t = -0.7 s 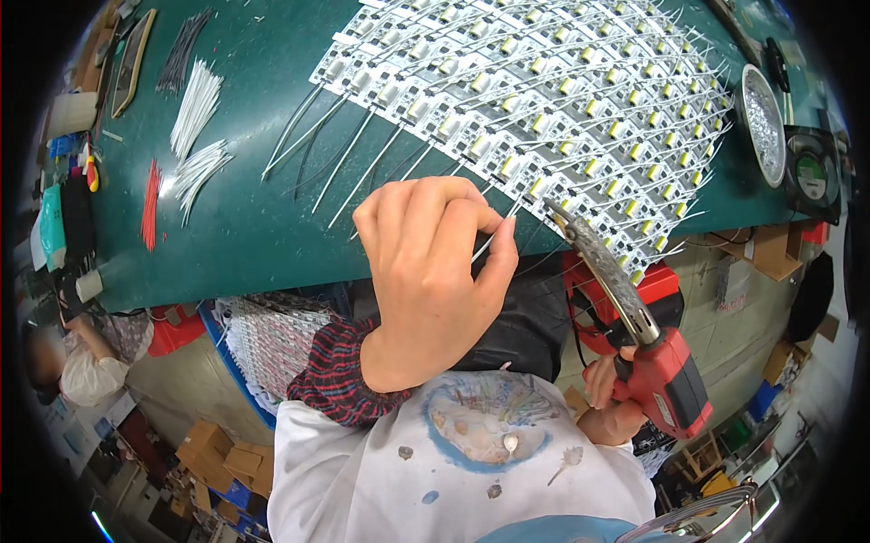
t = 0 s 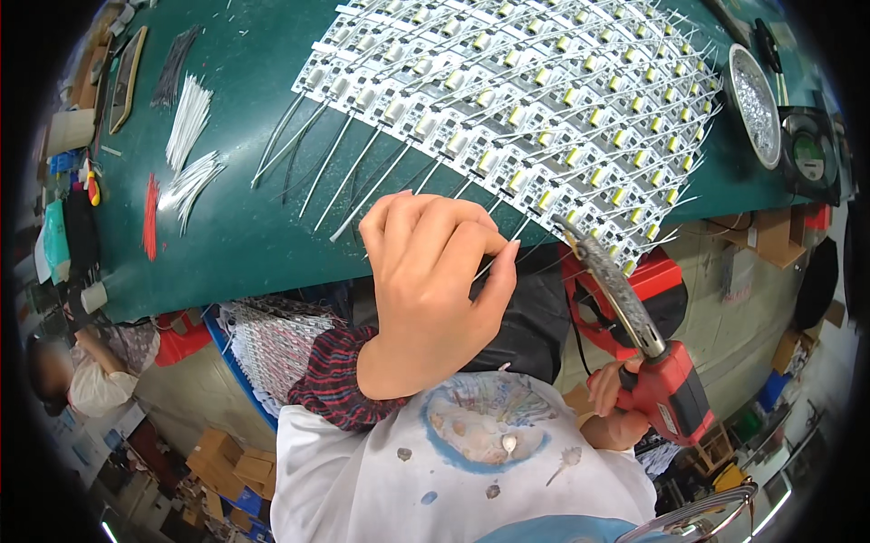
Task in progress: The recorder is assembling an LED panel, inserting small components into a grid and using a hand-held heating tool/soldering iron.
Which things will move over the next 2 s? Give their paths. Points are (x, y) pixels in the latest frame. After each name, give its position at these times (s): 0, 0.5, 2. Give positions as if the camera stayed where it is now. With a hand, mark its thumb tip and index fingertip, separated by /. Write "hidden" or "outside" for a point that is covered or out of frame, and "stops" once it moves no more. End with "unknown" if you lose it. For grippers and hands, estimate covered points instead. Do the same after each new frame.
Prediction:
red soldering gun: (658, 367) (646, 361) (698, 306)
short white wire: (500, 251) hidden (460, 228)
right hand: (631, 447)/(619, 366) (607, 409)/(601, 397) (660, 385)/(665, 285)

